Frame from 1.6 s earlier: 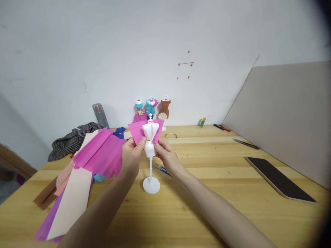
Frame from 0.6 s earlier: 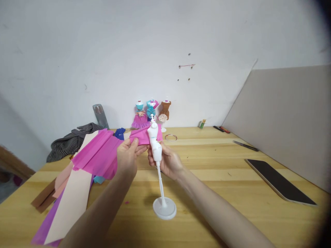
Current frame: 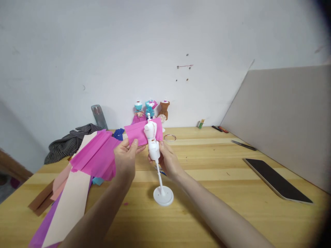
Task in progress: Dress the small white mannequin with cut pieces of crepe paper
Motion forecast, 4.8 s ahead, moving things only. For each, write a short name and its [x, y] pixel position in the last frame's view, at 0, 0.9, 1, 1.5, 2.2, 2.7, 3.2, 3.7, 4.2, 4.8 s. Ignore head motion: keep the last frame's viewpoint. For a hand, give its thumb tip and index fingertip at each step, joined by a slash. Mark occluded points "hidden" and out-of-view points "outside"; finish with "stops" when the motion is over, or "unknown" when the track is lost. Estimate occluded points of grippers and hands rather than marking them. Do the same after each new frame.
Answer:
small cut piece of pink crepe paper: [141, 132] [143, 131] [142, 130] [143, 129] [146, 126] [142, 130] [148, 131] stops
left hand: [140, 138]/[140, 139] [145, 142]/[146, 141] [146, 143]/[146, 140] [147, 145]/[147, 143] [149, 149]/[152, 148] [143, 138]/[146, 139] [151, 144]/[146, 138] [140, 139]/[143, 138] [143, 145]/[142, 152] [144, 143]/[145, 144]
right hand: [159, 141]/[152, 147] [156, 142]/[152, 147] [157, 142]/[153, 146] [156, 142]/[152, 145] [157, 142]/[153, 145] [155, 144]/[149, 148] [153, 146]/[149, 149] stops

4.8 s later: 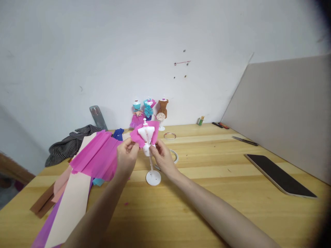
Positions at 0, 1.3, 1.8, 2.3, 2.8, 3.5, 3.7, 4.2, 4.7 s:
small cut piece of pink crepe paper: [145, 131] [144, 134] [142, 135] [145, 137] [146, 137] [149, 136] stops
left hand: [142, 143]/[142, 143] [148, 148]/[143, 140] [148, 146]/[145, 138] [150, 148]/[147, 140] [151, 147]/[146, 138] [155, 152]/[149, 140] stops
right hand: [150, 146]/[148, 144] [148, 148]/[146, 146] [151, 148]/[152, 149] [153, 148]/[155, 155] [155, 147]/[155, 154] [152, 150]/[152, 146] [150, 149]/[151, 147] [154, 146]/[154, 150] [154, 145]/[155, 151]

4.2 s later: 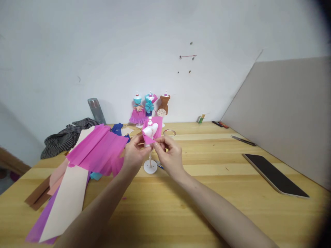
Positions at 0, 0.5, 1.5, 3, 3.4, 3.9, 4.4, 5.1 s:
small cut piece of pink crepe paper: [152, 131] [153, 131] [152, 131] [145, 132] [150, 132] [150, 132] [147, 132] [150, 132]
right hand: [155, 142]/[155, 147] [155, 141]/[156, 147] [159, 139]/[160, 139] [156, 146]/[158, 141] [158, 144]/[155, 147] [158, 144]/[156, 146] [156, 145]/[154, 143] [151, 147]/[151, 145]

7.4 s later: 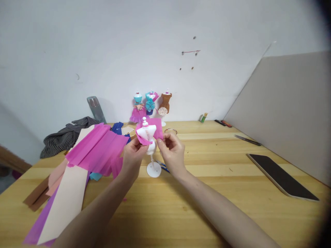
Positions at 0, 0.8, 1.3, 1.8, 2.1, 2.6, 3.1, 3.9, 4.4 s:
left hand: [152, 143]/[150, 138] [152, 143]/[149, 137] [151, 142]/[149, 136] [149, 141]/[150, 135] [150, 142]/[149, 137] [149, 142]/[149, 137] [150, 143]/[150, 139] [148, 148]/[151, 147] [151, 146]/[153, 139]
right hand: [158, 139]/[159, 142] [155, 143]/[153, 147] [154, 144]/[152, 149] [154, 145]/[149, 147] [151, 146]/[155, 149] [154, 147]/[156, 152] [154, 147]/[155, 152] [154, 149]/[150, 150] [157, 148]/[152, 151]

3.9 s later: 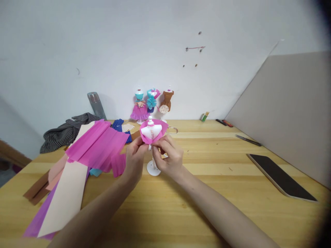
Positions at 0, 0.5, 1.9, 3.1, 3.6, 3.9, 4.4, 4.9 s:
small white mannequin on a stand: [151, 147] [153, 147] [141, 160] [129, 158] [146, 142] [141, 141] [141, 145] [142, 147]
small cut piece of pink crepe paper: [154, 132] [154, 131] [135, 133] [123, 136] [146, 123] [142, 127] [143, 131] [148, 133]
left hand: [149, 145]/[152, 144] [152, 143]/[154, 137] [143, 144]/[150, 136] [137, 139]/[142, 125] [133, 130]/[143, 134] [151, 138]/[146, 136] [149, 140]/[145, 140] unknown
right hand: [155, 147]/[151, 148] [158, 145]/[153, 148] [160, 135]/[159, 143] [134, 176]/[136, 178] [143, 159]/[146, 164] [144, 160]/[146, 165] [143, 163]/[142, 167] [144, 162]/[141, 167]

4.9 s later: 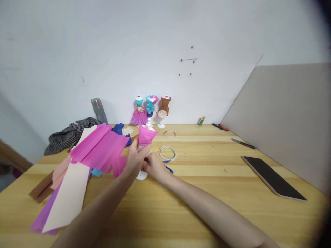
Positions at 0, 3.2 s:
right hand: [143, 163]/[141, 168] [145, 146]/[145, 145]

